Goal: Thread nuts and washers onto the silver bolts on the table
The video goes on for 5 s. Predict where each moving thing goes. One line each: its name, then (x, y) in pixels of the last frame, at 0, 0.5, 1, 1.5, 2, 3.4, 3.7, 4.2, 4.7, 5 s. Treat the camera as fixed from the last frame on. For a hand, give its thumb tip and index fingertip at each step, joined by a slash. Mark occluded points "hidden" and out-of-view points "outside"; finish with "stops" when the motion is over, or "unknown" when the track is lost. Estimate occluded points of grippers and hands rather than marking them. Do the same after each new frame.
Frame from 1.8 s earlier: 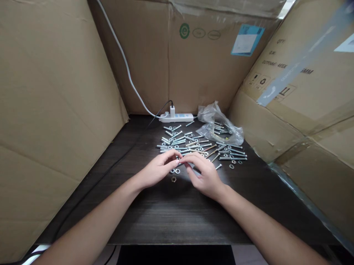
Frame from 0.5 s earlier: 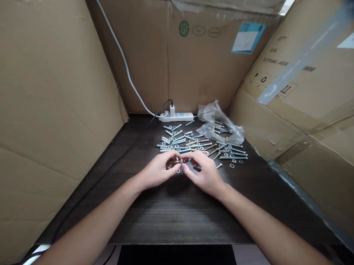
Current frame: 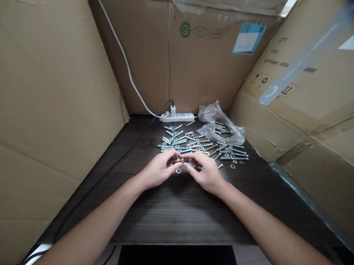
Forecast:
right hand: (186, 165)/(182, 159) (188, 162)/(186, 166) (187, 165)/(183, 160) (185, 165)/(185, 164) (186, 162)/(187, 169) (185, 162)/(186, 171) (185, 164)/(185, 172) (185, 162)/(187, 173) (186, 162)/(187, 173) (184, 166)/(183, 168)

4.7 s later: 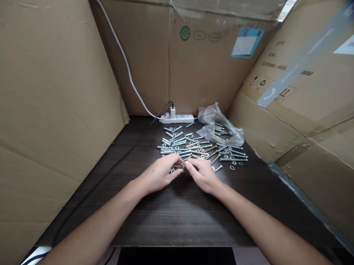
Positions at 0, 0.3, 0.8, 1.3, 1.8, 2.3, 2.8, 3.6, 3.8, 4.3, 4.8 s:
gold-tinted bolt: (178, 165) (177, 165) (177, 165) (177, 165) (178, 165) (178, 165) (178, 166) (177, 166) (177, 166) (178, 166) (186, 160)
left hand: (182, 170)/(185, 167) (181, 169)/(185, 167) (181, 169)/(185, 167) (181, 170)/(184, 167) (182, 170)/(184, 167) (182, 169)/(184, 167) (182, 170)/(185, 167) (180, 170)/(184, 166) (180, 170)/(183, 166) (182, 170)/(183, 167) (179, 163)/(179, 169)
right hand: (186, 163)/(187, 174) (184, 167)/(183, 169) (183, 167)/(182, 171) (184, 165)/(184, 172) (185, 164)/(185, 173) (184, 164)/(185, 174) (184, 164)/(186, 175) (184, 166)/(185, 171) (184, 169)/(183, 170) (184, 169)/(186, 172) (195, 160)/(198, 165)

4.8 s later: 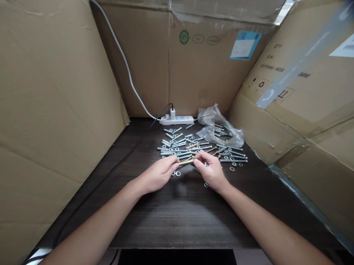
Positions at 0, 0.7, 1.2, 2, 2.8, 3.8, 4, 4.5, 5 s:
gold-tinted bolt: (186, 161) (188, 153) (219, 134) hidden hidden hidden hidden hidden hidden
silver bolt: hidden hidden hidden (167, 170) (167, 170) (174, 165) (176, 163) (178, 158) (167, 153)
left hand: (179, 164)/(179, 171) (181, 165)/(184, 166) (168, 161)/(172, 164) (165, 171)/(168, 171) (168, 172)/(170, 171) (178, 167)/(179, 165) (179, 167)/(180, 165) (174, 158)/(173, 163) (168, 156)/(167, 161)
right hand: (195, 161)/(198, 166) (190, 154)/(188, 154) (221, 134)/(221, 134) (192, 163)/(189, 164) (186, 169)/(184, 168) (185, 168)/(180, 164) (184, 168)/(180, 164) (187, 165)/(184, 162) (181, 177)/(179, 174)

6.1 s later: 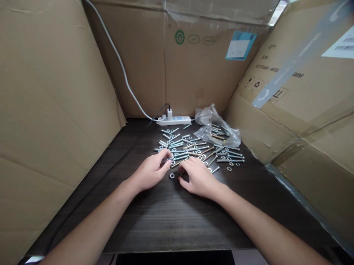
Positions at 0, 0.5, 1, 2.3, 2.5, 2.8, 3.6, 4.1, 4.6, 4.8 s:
silver bolt: (168, 159) (168, 161) (172, 163) (171, 161) (171, 161) (173, 164) (172, 166) stops
silver flat washer: (180, 174) (180, 175) (178, 165) hidden hidden hidden hidden hidden hidden hidden
silver hex nut: (172, 176) (172, 176) (172, 176) (173, 175) (179, 163) (178, 163) stops
left hand: (172, 161)/(171, 162) (171, 164)/(172, 165) (172, 166)/(173, 167) (173, 164)/(175, 167) (173, 164)/(174, 166) (175, 167)/(177, 168) (175, 169)/(174, 166) stops
right hand: (180, 178)/(181, 175) (180, 177)/(182, 175) (182, 168)/(179, 169) (176, 178)/(175, 174) (181, 169)/(179, 164) (180, 169)/(176, 163) (183, 166)/(181, 166) (182, 166)/(182, 171) (181, 170)/(178, 165) (181, 168)/(180, 170)

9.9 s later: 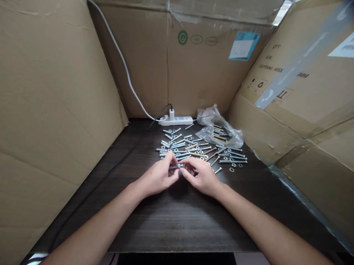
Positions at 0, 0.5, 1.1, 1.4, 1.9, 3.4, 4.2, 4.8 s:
silver bolt: (174, 167) (178, 171) (178, 171) (179, 172) (178, 171) (217, 135) hidden hidden
long gold-tinted bolt: hidden hidden hidden hidden hidden (181, 163) (173, 160) (174, 155)
left hand: (178, 171)/(177, 167) (181, 177)/(182, 172) (181, 176)/(182, 171) (182, 176)/(182, 171) (181, 176)/(181, 171) (163, 166)/(166, 167) (165, 164)/(168, 162) (170, 158)/(172, 156)
right hand: (182, 171)/(180, 166) (183, 171)/(185, 176) (183, 171)/(185, 175) (183, 170)/(186, 177) (183, 170)/(187, 179) (216, 137)/(217, 136) (184, 166)/(183, 166) (187, 161)/(184, 160)

